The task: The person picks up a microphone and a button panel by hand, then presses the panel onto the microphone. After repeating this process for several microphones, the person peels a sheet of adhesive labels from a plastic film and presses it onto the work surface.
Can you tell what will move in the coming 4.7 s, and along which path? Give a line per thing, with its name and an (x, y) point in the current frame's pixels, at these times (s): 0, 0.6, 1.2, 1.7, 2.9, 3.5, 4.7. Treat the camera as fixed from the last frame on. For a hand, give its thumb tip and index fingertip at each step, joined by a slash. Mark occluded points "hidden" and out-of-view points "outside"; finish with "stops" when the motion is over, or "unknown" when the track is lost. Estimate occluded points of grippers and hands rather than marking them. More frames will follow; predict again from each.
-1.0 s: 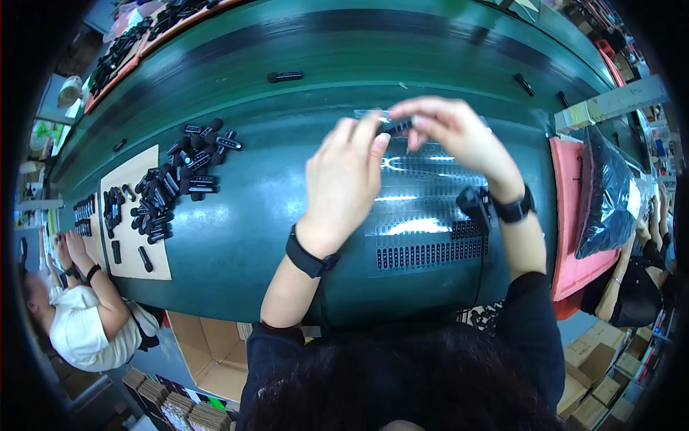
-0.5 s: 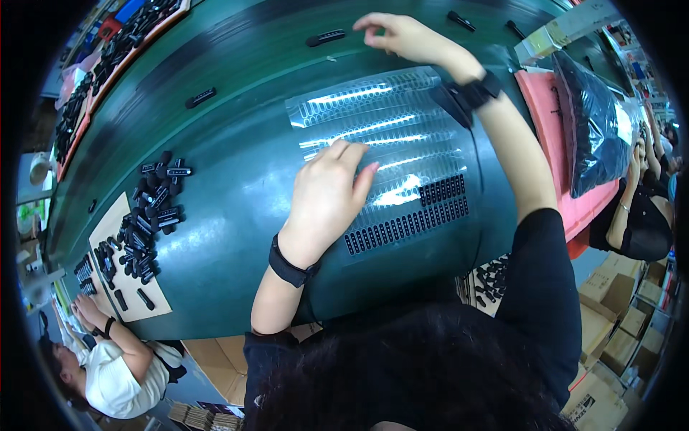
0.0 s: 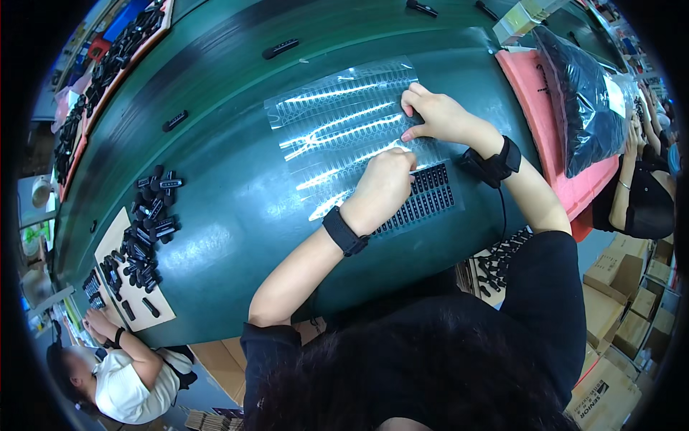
black clip-on microphone: (421, 8) (421, 8) (383, 5) (285, 53) (232, 153) (267, 149) (255, 35)
black adhesive button panel: hidden hidden hidden (289, 165) (314, 150) (319, 141) (261, 32)
black adhesive button panel: hidden hidden hidden (265, 200) (281, 193) (292, 186) (195, 134)
black adhesive button panel: hidden hidden hidden (231, 98) (236, 69) (242, 53) (119, 117)
left hand: (411, 175)/(413, 169) (417, 178)/(418, 175) (376, 188)/(371, 172) (261, 176)/(207, 122) (272, 157)/(225, 94) (287, 147)/(244, 78) (190, 144)/(126, 131)
right hand: (408, 136)/(416, 110) (408, 137)/(415, 112) (386, 17)/(396, 7) (320, 53)/(308, 45) (303, 155)/(277, 123) (307, 156)/(282, 125) (353, 14)/outside

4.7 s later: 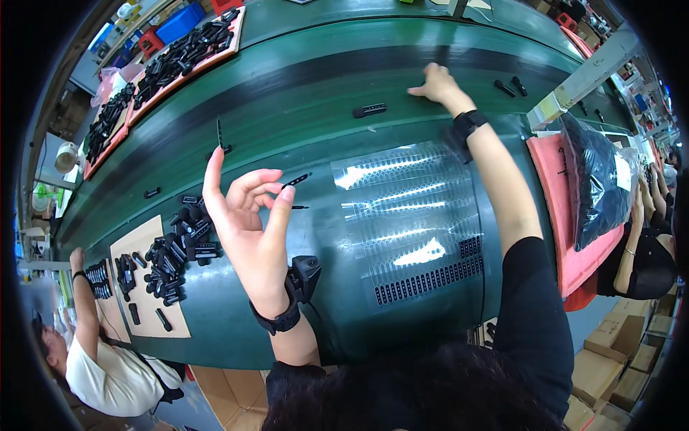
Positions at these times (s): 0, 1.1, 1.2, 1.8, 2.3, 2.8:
black clip-on microphone: hidden (407, 214) (411, 216) (419, 222) (446, 217) (402, 196)
black adhesive button panel: (296, 180) (393, 232) (395, 233) (405, 238) (429, 229) (396, 209)
black adhesive button panel: (220, 133) (278, 129) (280, 130) (332, 142) (388, 166) (355, 149)
left hand: (290, 188)/(221, 149) (362, 236)/(275, 152) (361, 235)/(275, 153) (378, 236)/(307, 159) (374, 220)/(362, 165) (378, 215)/(341, 157)
right hand: (413, 89)/(429, 75) (397, 236)/(402, 208) (399, 238)/(405, 210) (403, 245)/(407, 219) (428, 243)/(432, 207) (408, 215)/(392, 189)

